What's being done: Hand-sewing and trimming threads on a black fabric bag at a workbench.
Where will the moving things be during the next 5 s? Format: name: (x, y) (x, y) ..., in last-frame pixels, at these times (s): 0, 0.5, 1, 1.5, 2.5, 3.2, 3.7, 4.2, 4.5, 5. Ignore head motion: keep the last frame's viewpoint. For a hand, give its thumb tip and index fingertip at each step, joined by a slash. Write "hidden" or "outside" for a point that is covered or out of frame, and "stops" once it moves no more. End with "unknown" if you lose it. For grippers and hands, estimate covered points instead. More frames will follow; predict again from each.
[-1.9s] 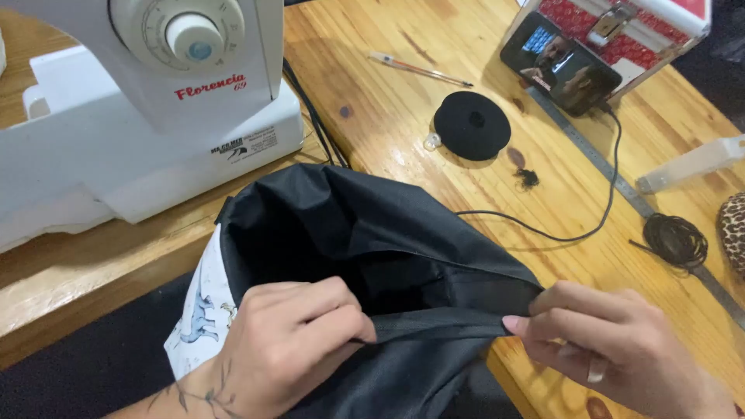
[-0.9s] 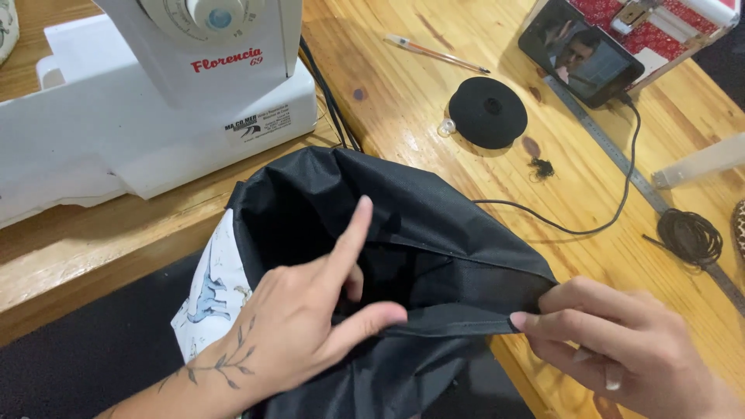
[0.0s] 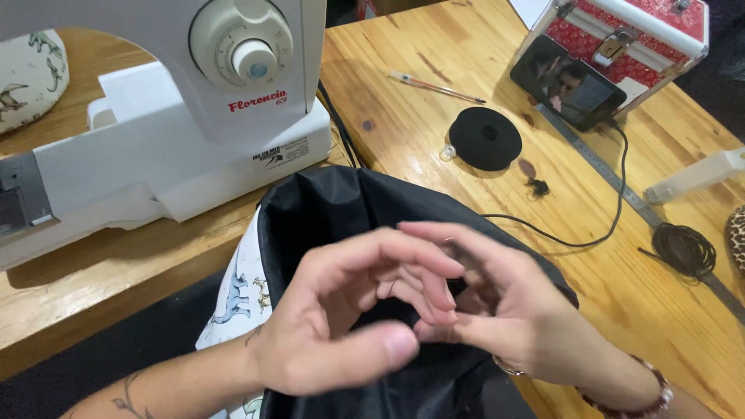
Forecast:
black fabric bag with dinosaur print: (384, 297) (373, 286) (390, 282) (387, 276) (384, 254) (378, 261) (411, 261) (418, 304) (438, 330) (362, 285)
small metal scissors: (483, 314) (456, 269) (556, 270) (583, 267) (573, 177) (610, 152) (648, 161) (604, 391) (704, 353) (577, 297)
left hand: (412, 337)/(450, 269) (407, 286)/(407, 242) (428, 330)/(393, 317) (392, 306)/(368, 319) (382, 319)/(366, 354) (381, 341)/(372, 354) (432, 348)/(403, 352) (470, 351)/(405, 313) (352, 395)/(314, 333) (332, 305)/(278, 306)
right hand: (418, 332)/(406, 235) (399, 297)/(408, 296) (491, 268)/(493, 278) (553, 236)/(528, 248) (537, 201)/(543, 197) (547, 173)/(568, 176) (606, 147)/(604, 124) (515, 398)/(557, 398) (602, 352)/(589, 343) (505, 316)/(521, 320)

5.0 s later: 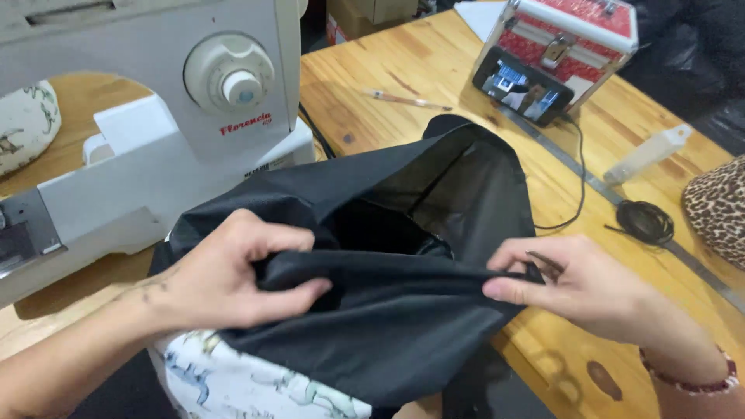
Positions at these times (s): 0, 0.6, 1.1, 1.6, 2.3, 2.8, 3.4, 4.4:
black fabric bag with dinosaur print: (355, 274) (391, 242) (370, 219) (373, 226) (370, 220) (377, 249) (365, 214) (379, 236)
small metal scissors: (545, 264) (596, 275) (476, 286) (494, 306) (484, 289) (496, 272) (461, 314) (554, 297)
left hand: (330, 287)/(282, 292) (361, 261)/(435, 229) (407, 268)/(416, 275) (405, 288)/(406, 293) (397, 261)/(404, 263) (347, 151)/(354, 173) (382, 202)/(373, 217) (270, 383)/(429, 226)
right hand: (486, 290)/(500, 293) (514, 276)/(506, 278) (431, 283)/(426, 296) (436, 305)/(432, 304) (432, 287)/(422, 292) (441, 273)/(441, 294) (410, 327)/(388, 257) (494, 266)/(482, 281)

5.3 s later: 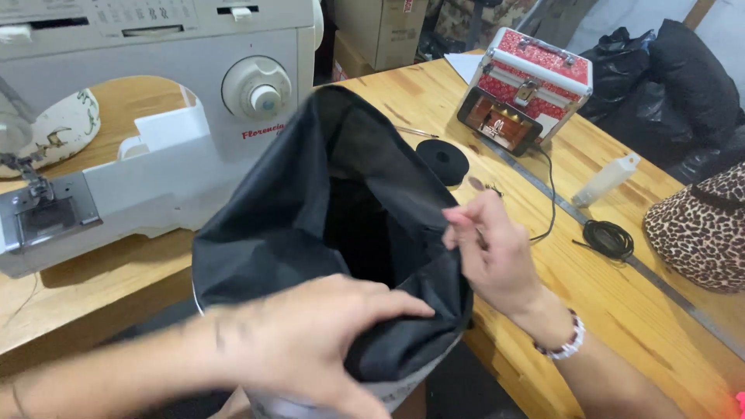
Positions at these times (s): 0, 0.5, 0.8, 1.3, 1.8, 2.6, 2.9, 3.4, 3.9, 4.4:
black fabric bag with dinosaur print: (338, 250) (366, 241) (363, 265) (352, 224) (337, 231) (337, 234) (336, 234) (323, 227) (324, 220) (330, 219)
small metal scissors: (482, 240) (555, 272) (507, 273) (502, 248) (477, 255) (474, 263) (465, 275) (450, 311) (422, 322) (412, 328)
left hand: outside/(433, 312) (356, 191)/(395, 108) (296, 327)/(367, 271) (408, 241)/(430, 258) (360, 261)/(348, 270) (358, 252)/(358, 247) (354, 251)/(366, 234) (344, 239)/(359, 245) stops
right hand: (455, 221)/(456, 226) (526, 237)/(518, 232) (478, 247)/(475, 240) (471, 221)/(463, 223) (438, 237)/(436, 253) (439, 261)/(447, 239) (489, 258)/(469, 238) (428, 321)/(475, 324) (404, 334)/(449, 337) (401, 342)/(443, 334)

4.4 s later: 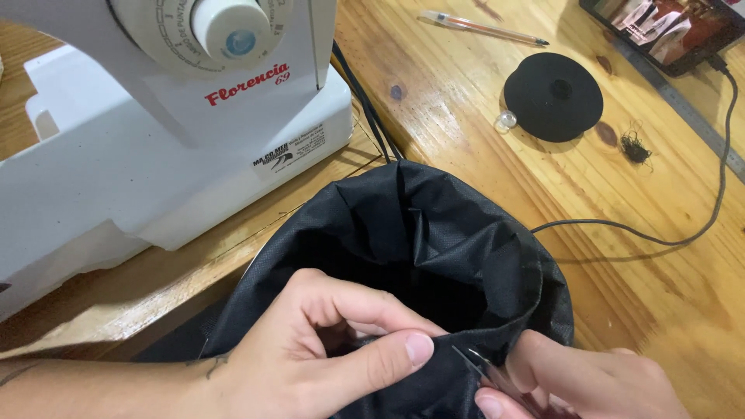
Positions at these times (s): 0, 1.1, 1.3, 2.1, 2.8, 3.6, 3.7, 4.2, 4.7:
black fabric bag with dinosaur print: (396, 291) (376, 301) (374, 299) (383, 293) (386, 298) (389, 309) (389, 310) (400, 314) (416, 304)
small metal scissors: (501, 379) (474, 387) (471, 389) (482, 383) (615, 377) (636, 404) outside (705, 157) (725, 119)
left hand: (427, 348)/(458, 347) (440, 406)/(453, 384) (440, 404)/(447, 383) (430, 392)/(457, 357) (423, 374)/(465, 352) (450, 409)/(484, 376) (453, 408)/(494, 375) (448, 392)/(478, 368) (450, 405)/(466, 387)
right hand: (484, 398)/(553, 403) (479, 418)/(477, 417) outside/(470, 413) (463, 402)/(483, 407) (619, 370)/(576, 403) (510, 373)/(521, 385) (515, 362)/(528, 391) (612, 159)/(619, 176) (666, 132)/(663, 133)

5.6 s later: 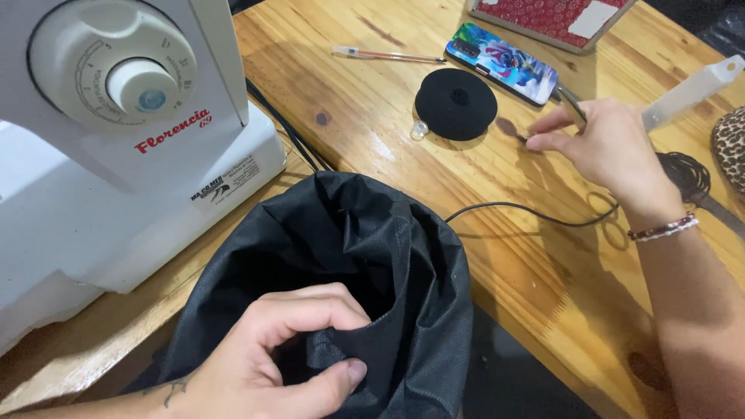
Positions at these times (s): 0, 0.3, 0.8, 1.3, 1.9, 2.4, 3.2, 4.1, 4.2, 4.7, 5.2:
black fabric bag with dinosaur print: (326, 297) (326, 292) (327, 281) (329, 272) (322, 274) (312, 298) (307, 290) (311, 288) (313, 288) (314, 290) (304, 293)
small metal scissors: (574, 109) (588, 65) (589, 35) (615, 2) outside (534, 314) (546, 350) (448, 356) (447, 356) (434, 349) (469, 350)
smartphone with colorful case: (502, 64) (502, 64) (518, 25) (519, 9) (510, 38) stops
left hand: (366, 368)/(367, 364) (367, 367)/(368, 361) (368, 365)/(364, 361) (366, 363)/(361, 363) (366, 361)/(360, 360) (374, 388)/(375, 369) (354, 350)/(385, 316) (340, 335)/(375, 319) (342, 336)/(374, 318) (341, 336)/(377, 317) (334, 340)/(378, 325)
right hand: (528, 141)/(534, 133) (542, 111)/(563, 74) (564, 51)/(564, 48) (577, 9)/(573, 12) (585, 4)/(589, 17) (434, 335)/(404, 295) (506, 385)/(469, 356) (436, 368)/(431, 361) (436, 366)/(431, 360) (426, 350)/(421, 352) (456, 394)/(431, 357)

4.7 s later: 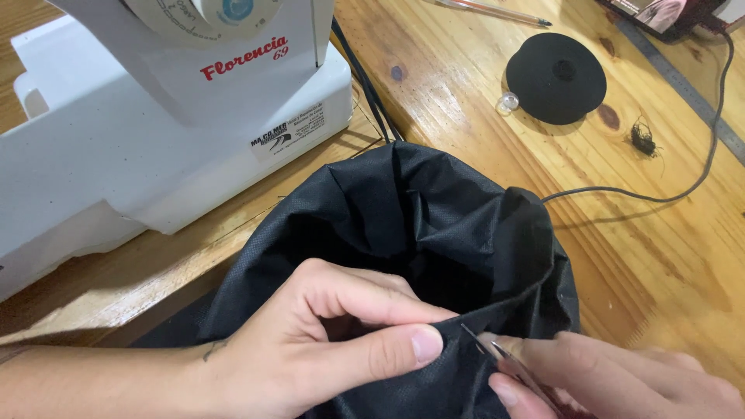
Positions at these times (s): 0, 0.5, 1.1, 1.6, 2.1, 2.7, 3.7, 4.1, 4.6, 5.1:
black fabric bag with dinosaur print: (396, 279) (386, 282) (383, 284) (383, 281) (376, 283) (366, 282) (382, 295) (377, 293) (375, 294) (370, 296)
small metal scissors: (512, 368) (548, 375) (511, 379) (505, 377) (518, 375) (516, 383) (504, 389) (498, 384) (531, 391) (501, 401)
left hand: (430, 344)/(470, 328) (426, 351)/(475, 339) (429, 352)/(467, 334) (431, 358)/(469, 340) (431, 368)/(470, 260) (424, 385)/(451, 327) (432, 398)/(454, 280) (430, 392)/(456, 285) (428, 393)/(363, 347) outside/(423, 309)
right hand: (502, 367)/(494, 366) (520, 418)/(498, 372) (516, 410)/(474, 348) (507, 415)/(477, 352) (494, 375)/(474, 332) (491, 398)/(476, 351) outside/(470, 362) (489, 408)/(465, 363) outside/(480, 365) outside/(473, 384)

